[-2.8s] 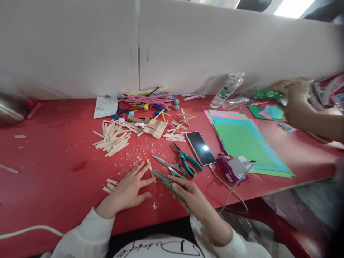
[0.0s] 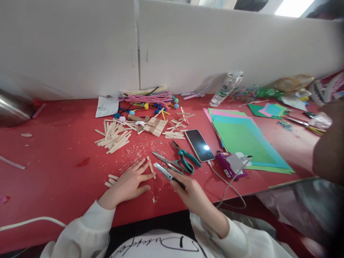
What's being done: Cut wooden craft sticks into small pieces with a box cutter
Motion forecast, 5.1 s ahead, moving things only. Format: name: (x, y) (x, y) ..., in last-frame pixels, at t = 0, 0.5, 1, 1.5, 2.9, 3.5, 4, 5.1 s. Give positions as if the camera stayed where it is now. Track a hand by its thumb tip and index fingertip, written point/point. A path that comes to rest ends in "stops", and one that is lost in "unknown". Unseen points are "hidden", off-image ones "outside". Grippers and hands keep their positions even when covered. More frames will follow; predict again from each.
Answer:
left hand: (150, 187)/(156, 175) (150, 176)/(153, 168) (152, 181)/(154, 164) (151, 180)/(154, 164) (149, 169)/(153, 168) (151, 166)/(151, 170) (145, 164)/(142, 172) (153, 204)/(161, 173)

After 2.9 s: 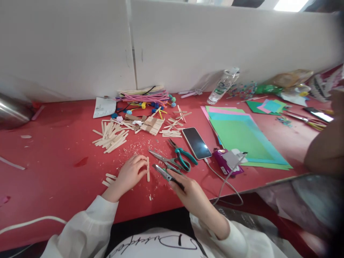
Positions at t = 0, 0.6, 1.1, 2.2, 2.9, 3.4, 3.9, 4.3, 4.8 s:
left hand: (146, 168)/(150, 167) (148, 165)/(148, 169) (141, 163)/(139, 170) (150, 202)/(157, 172) (151, 204)/(157, 172) (153, 205)/(158, 174) (152, 207)/(159, 174) (153, 205)/(159, 173) (154, 203)/(158, 174)

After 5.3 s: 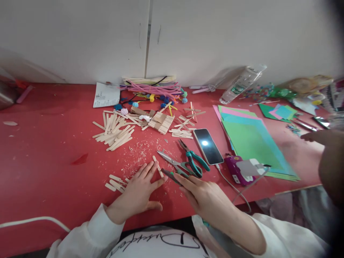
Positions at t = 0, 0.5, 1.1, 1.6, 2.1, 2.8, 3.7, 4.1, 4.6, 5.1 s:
green and black box cutter: (175, 178) (176, 179) (176, 178) (180, 179) (182, 189) (181, 182) (186, 192) (180, 191) (179, 192) (176, 188)
wooden craft stick: (159, 167) (158, 167) (159, 167) (158, 166) (159, 167) (162, 169) (162, 178) stops
left hand: (161, 209)/(167, 177) (161, 207)/(167, 178) (163, 209)/(167, 178) (163, 209)/(167, 177) (165, 205)/(168, 177) (164, 179)/(162, 175) (159, 182)/(157, 183) (159, 184)/(161, 166) (166, 185)/(160, 164) (166, 185)/(160, 165)
right hand: (184, 186)/(174, 175) (184, 186)/(174, 174) (185, 185)/(173, 174) (183, 181)/(172, 175) (188, 187)/(179, 174) (185, 192)/(180, 176) (192, 200)/(184, 184) (185, 199)/(178, 184) (186, 200)/(177, 184) (183, 201)/(174, 184)

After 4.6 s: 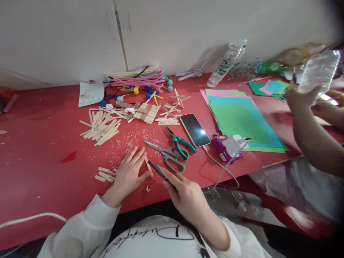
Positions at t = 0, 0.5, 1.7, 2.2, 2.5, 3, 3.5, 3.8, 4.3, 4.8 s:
left hand: (152, 171)/(147, 153) (152, 171)/(147, 154) (151, 170)/(148, 154) (152, 171)/(148, 154) (152, 170)/(147, 154) (151, 168)/(146, 153) (150, 169)/(147, 154) (144, 162)/(144, 155) (144, 156)/(145, 161) (138, 156)/(143, 153)
right hand: (168, 181)/(161, 169) (166, 183)/(158, 169) (166, 177)/(161, 167) (165, 181)/(159, 169) (164, 183)/(158, 169) (163, 175)/(160, 166) (166, 170)/(161, 166) (169, 175)/(165, 164) (168, 182)/(162, 170) (171, 180)/(164, 168)

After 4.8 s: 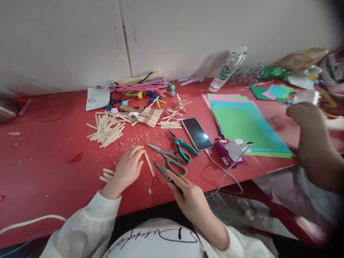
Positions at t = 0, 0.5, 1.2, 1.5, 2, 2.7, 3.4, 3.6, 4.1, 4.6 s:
green and black box cutter: (168, 177) (170, 178) (162, 174) (161, 174) (165, 173) (165, 173) (162, 171) (163, 171) (166, 175) (166, 176)
left hand: (141, 158)/(145, 155) (141, 165)/(141, 170) (143, 166)/(151, 160) (144, 167)/(151, 160) (148, 169)/(151, 155) (154, 170)/(149, 154) (154, 169)/(150, 156) (155, 169)/(150, 156) (153, 169)/(151, 156) (152, 170)/(150, 155)
right hand: (173, 182)/(166, 171) (176, 184)/(168, 171) (168, 182)/(161, 170) (167, 182)/(160, 170) (170, 179)/(163, 168) (170, 182)/(163, 169) (173, 185)/(160, 168) (171, 185)/(161, 168) (167, 177)/(163, 169) (167, 180)/(163, 170)

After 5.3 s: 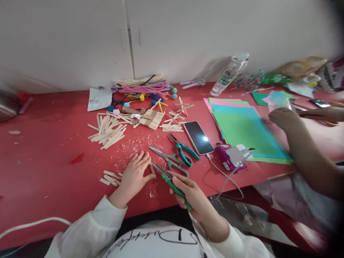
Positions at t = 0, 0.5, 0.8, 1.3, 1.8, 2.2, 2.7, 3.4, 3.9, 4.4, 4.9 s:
green and black box cutter: (170, 182) (175, 176) (175, 181) (171, 184) (170, 183) (172, 183) (173, 175) (171, 176) (169, 168) (168, 166) (169, 170)
left hand: (153, 173)/(152, 159) (151, 164)/(151, 163) (151, 161)/(151, 164) (150, 159)/(151, 164) (149, 159)/(150, 162) (147, 159)/(146, 166) (156, 172)/(158, 158) (152, 170)/(162, 159) stops
right hand: (172, 176)/(166, 171) (178, 178)/(174, 168) (179, 186)/(171, 174) (176, 190)/(169, 176) (175, 190)/(169, 177) (177, 188)/(170, 176) (178, 181)/(170, 170) (179, 182)/(171, 173) (181, 176)/(168, 168) (179, 172)/(169, 164) (179, 177)/(168, 168)

